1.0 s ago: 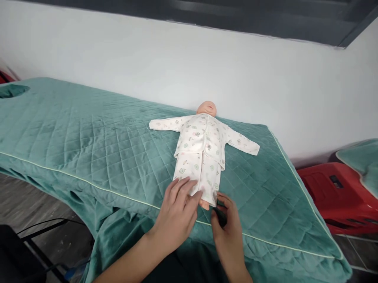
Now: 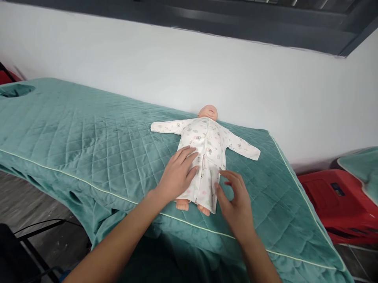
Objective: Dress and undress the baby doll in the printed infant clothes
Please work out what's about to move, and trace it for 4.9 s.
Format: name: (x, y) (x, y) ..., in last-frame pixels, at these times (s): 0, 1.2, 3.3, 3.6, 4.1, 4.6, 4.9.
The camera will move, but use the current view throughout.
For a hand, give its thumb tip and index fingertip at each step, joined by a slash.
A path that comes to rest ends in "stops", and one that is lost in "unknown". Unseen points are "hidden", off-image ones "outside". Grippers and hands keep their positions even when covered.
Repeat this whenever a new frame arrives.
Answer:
printed infant shirt: (204, 140) (205, 132) stops
printed infant pants: (199, 183) (200, 172) stops
white garment with teal prints: hidden hidden hidden hidden hidden (131, 176) (200, 181)
left hand: (196, 166)/(200, 155) (196, 129)/(197, 129) unknown
right hand: (218, 184)/(218, 173) (221, 136)/(220, 135) unknown

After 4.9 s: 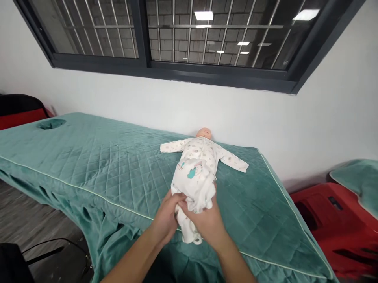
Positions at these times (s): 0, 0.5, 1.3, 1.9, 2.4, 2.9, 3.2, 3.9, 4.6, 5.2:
white garment with teal prints: (193, 191) (263, 185) (265, 199) stops
left hand: (187, 193)/(188, 178) (184, 193)/(188, 190) (199, 140)/(202, 138) (202, 139)/(206, 138) (202, 140)/(207, 138) (204, 141)/(206, 144) (205, 142)/(206, 143) (206, 144)/(208, 147) (201, 151)/(204, 152) (202, 152)/(203, 152)
right hand: (180, 202)/(194, 171) (262, 190)/(259, 171) (209, 145)/(211, 140) (206, 142)/(205, 139) (206, 142)/(204, 139) (208, 146)/(207, 144) (206, 149)/(205, 145) (209, 148)/(209, 148) (205, 151)/(204, 153) (204, 152)/(202, 152)

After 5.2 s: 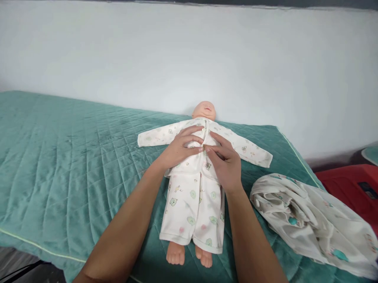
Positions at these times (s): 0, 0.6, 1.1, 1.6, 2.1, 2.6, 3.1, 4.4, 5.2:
left hand: (205, 148)/(205, 146) (202, 148)/(205, 146) (204, 148)/(207, 149) (206, 146)/(207, 143) (197, 139)/(193, 142) (173, 130)/(166, 127) (156, 136)/(162, 128) (167, 131)/(175, 124) (170, 136)/(172, 124)
right hand: (207, 147)/(203, 146) (214, 143)/(207, 147) (214, 142)/(212, 146) (225, 140)/(225, 146) (216, 141)/(222, 140) (241, 145)/(246, 141) (224, 151)/(221, 137) (230, 149)/(232, 135) (229, 138)/(230, 132)

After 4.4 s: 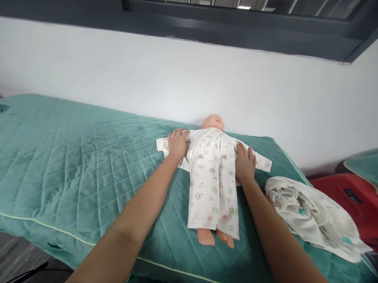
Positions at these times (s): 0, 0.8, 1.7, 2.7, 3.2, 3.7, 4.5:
baby doll: (213, 164) (213, 164) (213, 164) (215, 165) (222, 164) (224, 164) (220, 168)
printed infant shirt: (213, 151) (213, 151) (213, 151) (187, 156) (191, 157) stops
left hand: (182, 138)/(189, 132) (184, 142)/(185, 132) (182, 142)/(184, 133) (183, 142)/(184, 131) (181, 143)/(178, 137) (177, 142)/(176, 140) (180, 141)/(181, 136)
right hand: (237, 156)/(238, 143) (235, 146)/(236, 141) (237, 148)/(236, 139) (190, 138)/(189, 134) (202, 134)/(200, 130) (203, 134)/(201, 129) (211, 133)/(207, 127)

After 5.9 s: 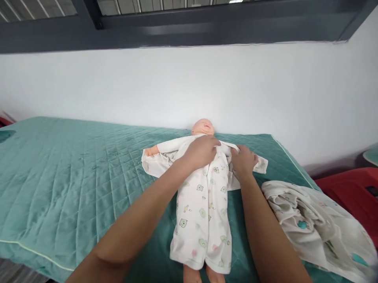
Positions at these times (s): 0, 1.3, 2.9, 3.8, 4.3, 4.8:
baby doll: (204, 177) (195, 176) (189, 173) stops
printed infant shirt: (232, 167) (229, 165) (219, 161) stops
printed infant pants: (203, 211) (203, 211) (203, 211) (190, 207) (189, 211) (189, 212)
left hand: (211, 147)/(218, 145) (219, 151)/(223, 149) (190, 143)/(192, 139) (186, 150)/(181, 143) (185, 151)/(183, 153) (185, 153)/(180, 159)
right hand: (234, 149)/(234, 147) (240, 148)/(237, 147) (210, 142)/(208, 137) (188, 156)/(196, 141) (188, 158)/(194, 146) (187, 157)/(194, 156)

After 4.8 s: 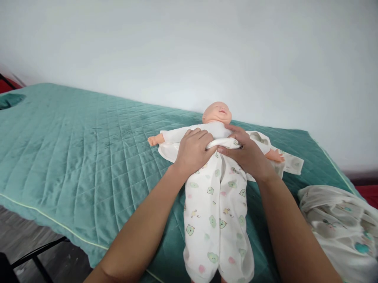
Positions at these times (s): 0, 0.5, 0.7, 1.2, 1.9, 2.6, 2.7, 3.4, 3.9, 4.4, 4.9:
baby doll: (217, 164) (217, 164) (217, 164) (217, 164) (217, 164) (217, 164) (217, 164) (217, 164) (217, 164) (219, 152) (219, 152)
printed infant pants: (217, 209) (217, 209) (217, 209) (217, 209) (216, 209) (211, 210) (211, 211) (212, 211) (210, 211) (213, 187) (213, 190)
left hand: (214, 142)/(208, 148) (212, 141)/(207, 148) (212, 141)/(207, 148) (214, 141)/(207, 148) (200, 166)/(194, 172) (186, 170)/(193, 165) (189, 170)/(196, 165) (190, 192)/(189, 196) (192, 187)/(190, 189) (197, 164)/(196, 164) (195, 180)/(195, 185)
right hand: (218, 147)/(226, 147) (217, 146)/(225, 147) (217, 146)/(223, 146) (218, 146)/(224, 147) (227, 152)/(233, 157) (235, 195)/(244, 205) (235, 193)/(243, 202) (238, 194)/(240, 191) (231, 197)/(250, 207) (231, 192)/(236, 179) (233, 186)/(237, 183)

